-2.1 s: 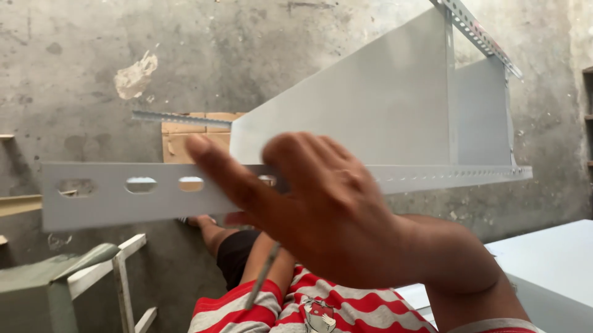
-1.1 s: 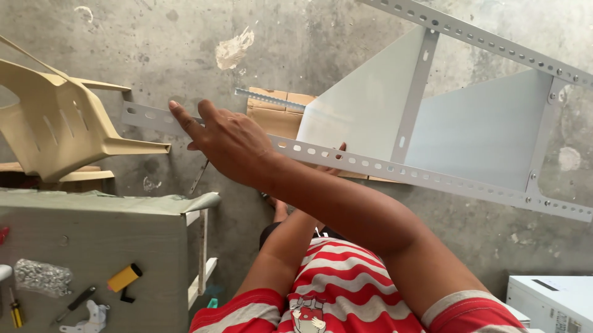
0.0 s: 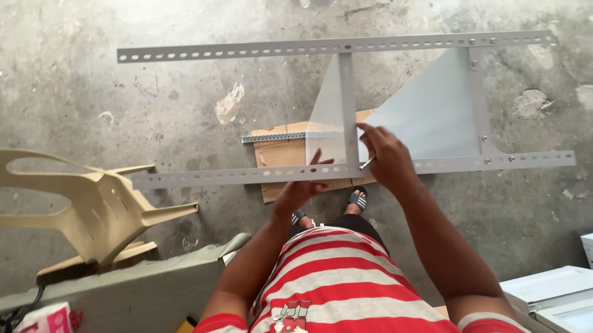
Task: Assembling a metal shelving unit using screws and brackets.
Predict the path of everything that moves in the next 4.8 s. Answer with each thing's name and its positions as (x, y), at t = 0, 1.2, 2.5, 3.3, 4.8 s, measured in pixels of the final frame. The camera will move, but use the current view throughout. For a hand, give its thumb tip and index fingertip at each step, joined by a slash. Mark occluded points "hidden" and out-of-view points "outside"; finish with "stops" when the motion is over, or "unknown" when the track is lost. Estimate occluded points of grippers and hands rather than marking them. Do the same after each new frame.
grey metal shelving unit: (361, 113) (363, 120) (343, 120) (350, 121) (354, 106)
thin metal wrench: (368, 163) (493, 178) (448, 111) (465, 114) (316, 72)
left hand: (323, 184)/(322, 152) (313, 195)/(312, 170) (286, 140)/(296, 99) (308, 145)/(305, 110) (328, 177)/(339, 129)
right hand: (363, 138)/(355, 122) (494, 145)/(486, 134) (428, 118)/(445, 107) (458, 109)/(460, 108) (317, 58)/(317, 35)

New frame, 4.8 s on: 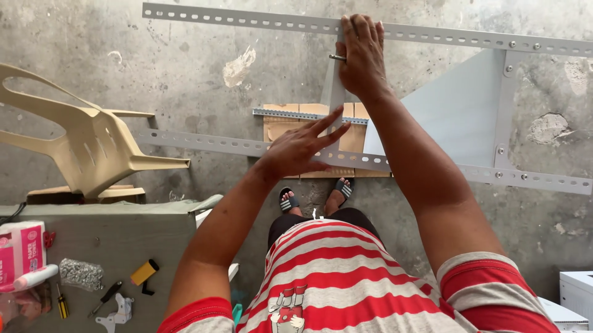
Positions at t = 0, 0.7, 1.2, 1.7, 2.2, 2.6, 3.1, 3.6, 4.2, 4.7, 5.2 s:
grey metal shelving unit: (371, 102) (388, 109) (407, 114) (389, 120) (386, 124) (395, 124) (400, 123) stops
thin metal wrench: (337, 57) (450, 195) (491, 213) (464, 219) (461, 221) (460, 223) (457, 222) (450, 219) (433, 215) (419, 214) (414, 216)
left hand: (328, 173)/(350, 125) (345, 172)/(366, 138) (348, 183)/(363, 146) (336, 187)/(344, 149) (341, 190)/(351, 153) (350, 191)/(365, 157) (360, 189)/(376, 156) (361, 187)/(380, 156) stops
right hand: (341, 41)/(346, 15) (453, 181)/(461, 157) (507, 204)/(526, 185) (476, 207)/(490, 185) (472, 206)/(485, 187) (470, 208)/(485, 187) (467, 204)/(487, 184) (458, 202)/(478, 182) (443, 201)/(455, 182) (432, 200)/(443, 180) (421, 200)/(428, 178)

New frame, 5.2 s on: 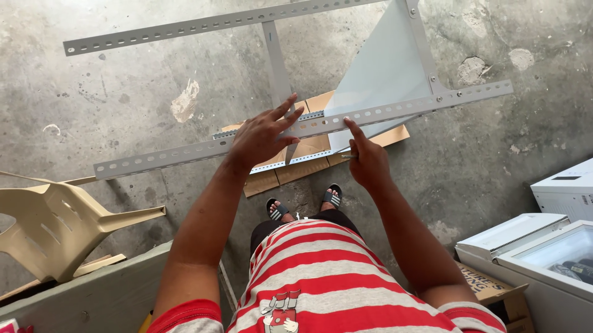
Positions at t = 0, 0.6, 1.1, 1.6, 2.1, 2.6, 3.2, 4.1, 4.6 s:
thin metal wrench: (349, 156) (342, 159) (333, 160) (324, 159) (319, 163) (319, 158) (317, 156) (324, 152) (330, 151)
left hand: (296, 144)/(300, 109) (298, 145)/(301, 111) (299, 145)/(302, 110) (300, 145)/(302, 109) (300, 146)/(300, 105) (300, 145)/(304, 107) (303, 143)/(316, 101) (303, 141)/(313, 98) (297, 137)/(295, 95)
right hand: (351, 141)/(347, 118) (343, 142)/(337, 120) (334, 145)/(326, 123) (327, 146)/(315, 123) (321, 150)/(307, 125) (321, 145)/(309, 125) (316, 144)/(303, 127) (327, 147)/(305, 123) (321, 138)/(310, 119)

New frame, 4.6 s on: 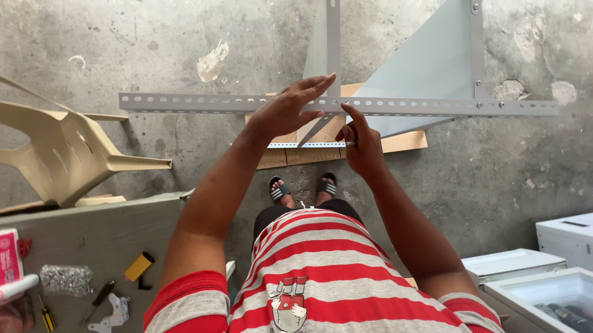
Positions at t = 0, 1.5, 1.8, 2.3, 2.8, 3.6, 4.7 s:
thin metal wrench: (350, 143) (154, 294) (137, 303) (129, 307) (109, 308) (129, 240) (300, 135)
white corner bracket: hidden (106, 324) (106, 324) (110, 315) (89, 322) (80, 282) (280, 156)
left hand: (321, 119)/(334, 75) outside/(152, 330) outside/(146, 322) (140, 327)/(136, 318) (135, 327)/(127, 322) (112, 275)/(99, 256) (267, 177)/(272, 138)
right hand: (346, 127)/(341, 105) (158, 298)/(158, 295) (140, 304)/(136, 300) (135, 300)/(128, 298) (115, 313)/(113, 307) (119, 253)/(122, 254) (291, 155)/(291, 120)

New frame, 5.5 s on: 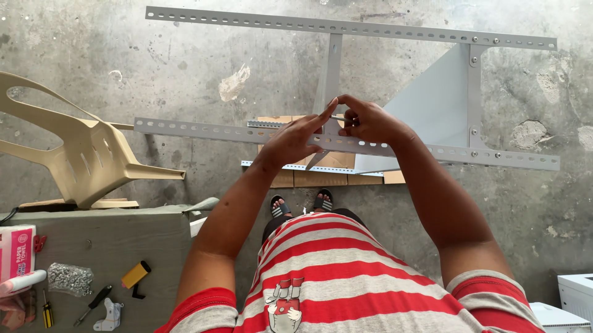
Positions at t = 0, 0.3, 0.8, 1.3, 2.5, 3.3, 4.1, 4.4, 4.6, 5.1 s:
thin metal wrench: (341, 118) (338, 120) (340, 123) (341, 127) (341, 125) (335, 136) (331, 137) (330, 137) (329, 138) (321, 127)
left hand: (323, 153)/(335, 97) (324, 153)/(335, 96) (325, 151)/(334, 92) (326, 150)/(334, 90) (323, 152)/(334, 92) (322, 151)/(330, 91) (319, 149)/(326, 90) (318, 148)/(325, 89) (317, 149)/(322, 89) (310, 144)/(304, 94)
right hand: (340, 133)/(336, 107) (339, 130)/(332, 109) (338, 138)/(337, 109) (339, 140)/(337, 112) (337, 143)/(335, 116) (334, 153)/(335, 113) (328, 156)/(329, 114) (327, 155)/(329, 114) (326, 155)/(327, 114) (315, 134)/(315, 119)

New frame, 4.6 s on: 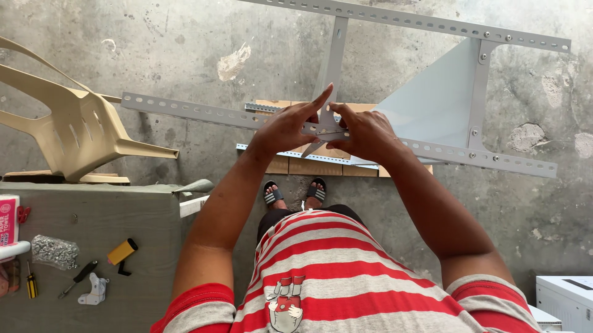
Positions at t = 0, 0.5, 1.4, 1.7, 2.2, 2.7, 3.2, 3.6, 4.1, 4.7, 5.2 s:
thin metal wrench: (332, 133) (326, 123) (170, 292) hidden hidden hidden hidden (156, 261) (221, 212) (286, 189) hidden
white corner bracket: (327, 121) hidden hidden hidden hidden hidden hidden hidden hidden (313, 192) hidden
small silver screw: hidden hidden hidden hidden hidden (177, 269) hidden hidden hidden (318, 195) (302, 185)
small silver nut: hidden hidden hidden (169, 278) (169, 278) (169, 278) (180, 268) (158, 257) (237, 215) hidden hidden
left hand: (319, 144)/(330, 83) (312, 139)/(311, 87) (169, 289)/(169, 277) (177, 291)/(176, 281) (174, 291)/(174, 281) (174, 292)/(175, 282) (173, 291)/(173, 280) (164, 258)/(154, 242) (239, 212)/(238, 186) (308, 197)/(327, 171) (299, 194)/(327, 175)
right hand: (328, 151)/(332, 109) (319, 129)/(320, 114) (197, 260)/(195, 257) (175, 242)/(172, 240) (162, 254)/(158, 251) (174, 271)/(172, 270) (186, 270)/(187, 266) (166, 256)/(169, 254) (242, 220)/(242, 214) (322, 200)/(320, 195) (307, 190)/(306, 186)

